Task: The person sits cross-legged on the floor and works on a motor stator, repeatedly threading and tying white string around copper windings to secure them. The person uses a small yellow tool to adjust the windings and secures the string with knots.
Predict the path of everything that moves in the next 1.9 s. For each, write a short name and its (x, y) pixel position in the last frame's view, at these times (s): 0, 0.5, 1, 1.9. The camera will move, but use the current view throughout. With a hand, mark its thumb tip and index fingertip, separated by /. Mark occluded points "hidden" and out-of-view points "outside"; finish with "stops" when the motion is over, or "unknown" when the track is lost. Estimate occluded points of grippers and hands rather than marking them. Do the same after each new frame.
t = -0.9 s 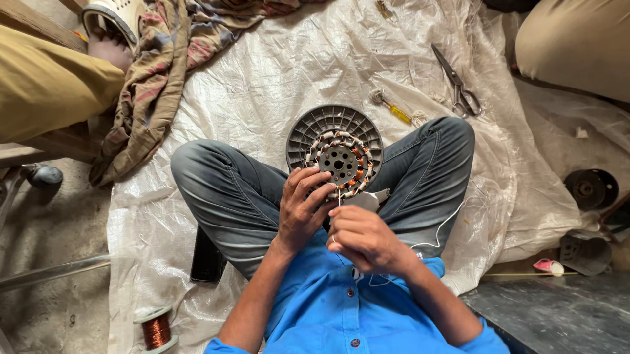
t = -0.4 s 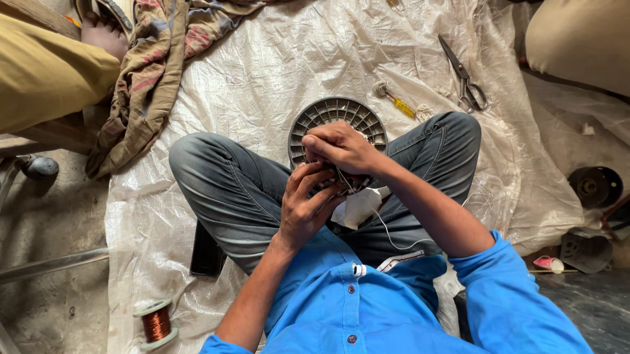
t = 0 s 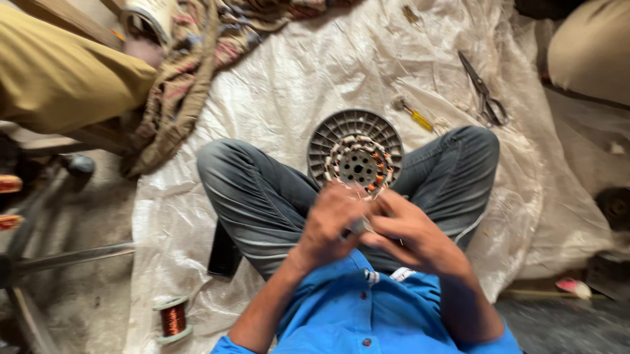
white string: (362, 222) (432, 217) (368, 216) (311, 179)
left hand: (365, 230)/(364, 211) (371, 252)/(367, 225) (310, 231)/(314, 229) (173, 191)/(196, 193)
right hand: (372, 242)/(384, 235) (520, 202)/(498, 203) (426, 215)/(427, 210) (452, 164)/(456, 159)

